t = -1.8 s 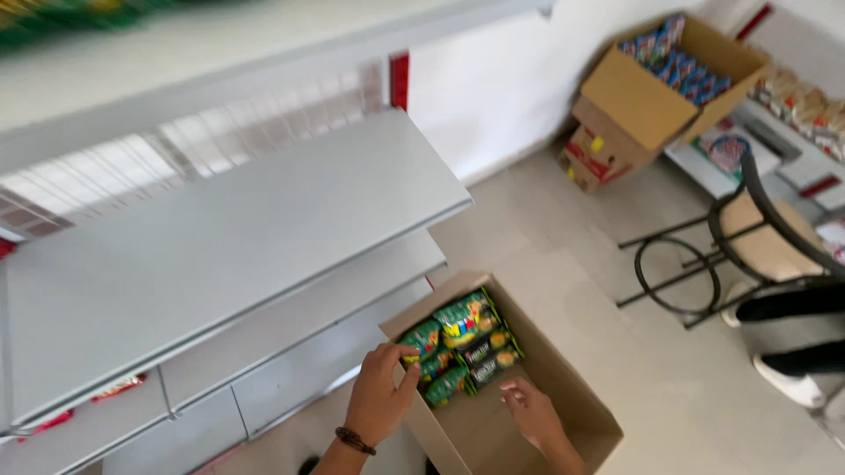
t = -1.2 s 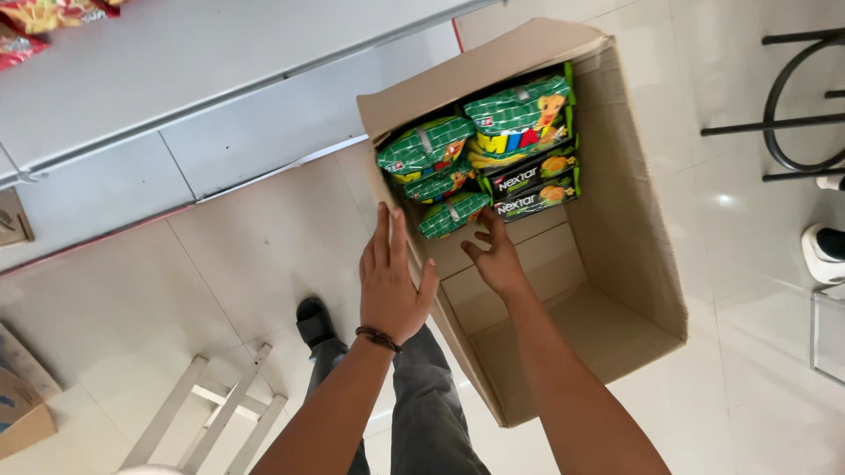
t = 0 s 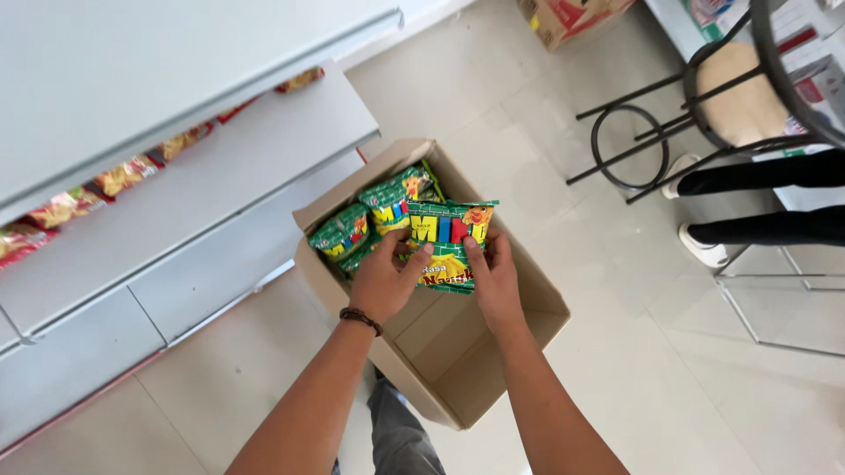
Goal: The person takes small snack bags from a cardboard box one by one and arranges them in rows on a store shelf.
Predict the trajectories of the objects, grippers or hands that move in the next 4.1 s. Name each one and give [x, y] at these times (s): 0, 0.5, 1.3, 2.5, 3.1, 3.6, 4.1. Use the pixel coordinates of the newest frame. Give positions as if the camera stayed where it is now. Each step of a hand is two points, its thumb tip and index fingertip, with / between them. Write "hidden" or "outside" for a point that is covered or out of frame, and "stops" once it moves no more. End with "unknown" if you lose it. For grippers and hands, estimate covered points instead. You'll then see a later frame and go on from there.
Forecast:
green Miku snack bag: [446, 244] [566, 16] hidden hidden hidden hidden hidden
left hand: [436, 246]/[412, 230] outside unknown
right hand: [466, 234]/[468, 236] outside/[631, 0] unknown

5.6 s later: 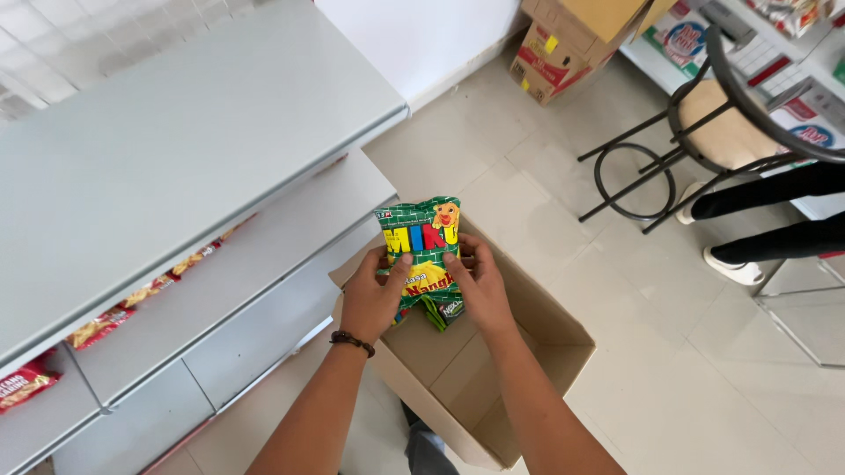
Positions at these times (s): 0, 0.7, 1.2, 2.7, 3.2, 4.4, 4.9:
green Miku snack bag: [421, 247] outside hidden hidden hidden hidden hidden
green Miku snack bag: [370, 286] [370, 286] hidden hidden hidden [380, 279] [387, 282]

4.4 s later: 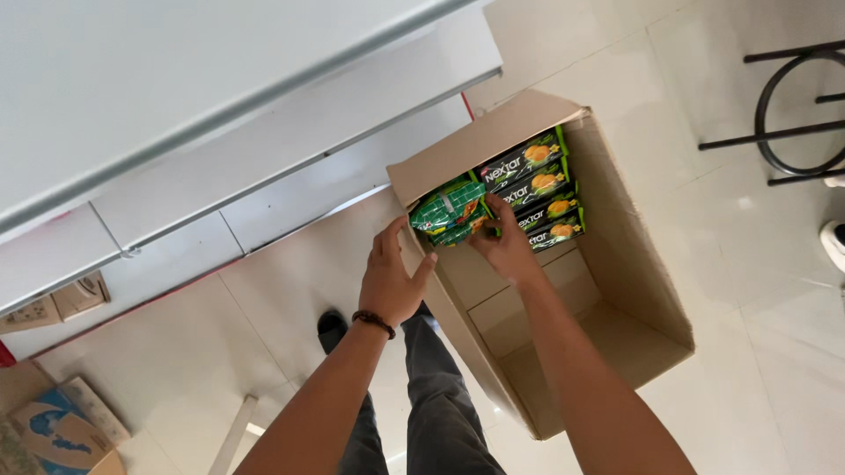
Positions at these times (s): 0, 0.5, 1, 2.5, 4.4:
green Miku snack bag: [448, 211] [454, 208] [487, 220] hidden hidden
left hand: [428, 252]/[402, 215] [425, 250]/[405, 216] [441, 250]/[424, 218] unknown
right hand: [469, 235]/[489, 194] [463, 232]/[482, 208] [501, 238]/[511, 231] unknown

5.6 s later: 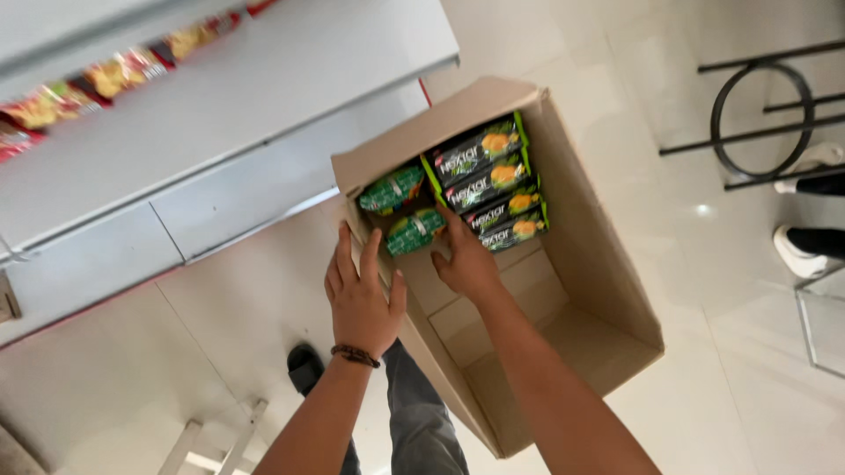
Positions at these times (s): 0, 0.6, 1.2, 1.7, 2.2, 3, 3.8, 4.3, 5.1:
green Miku snack bag: [415, 232] [455, 247] [578, 235] hidden hidden hidden hidden hidden hidden
left hand: [393, 273]/[377, 232] [425, 288]/[383, 231] [582, 278]/[479, 191] unknown
right hand: [435, 256]/[439, 209] [468, 258]/[489, 229] [682, 262]/[686, 161] unknown

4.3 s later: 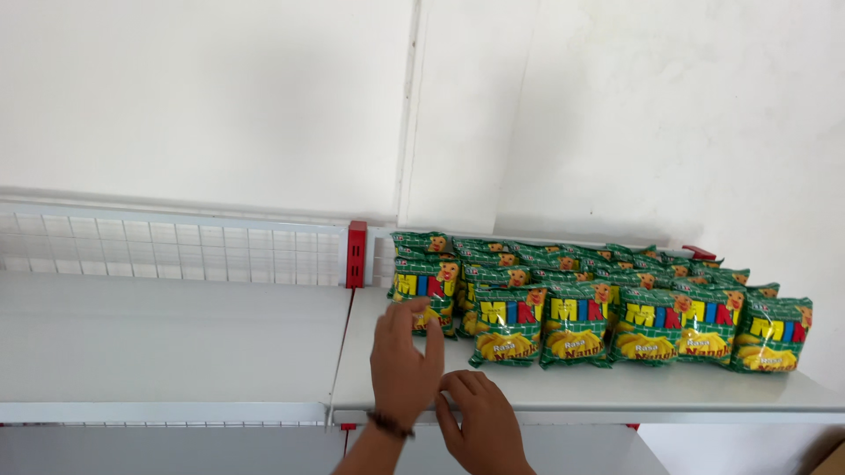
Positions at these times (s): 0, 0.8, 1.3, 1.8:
left hand: [431, 325]/[426, 308] outside outside outside
right hand: [442, 402]/[438, 392] outside outside outside

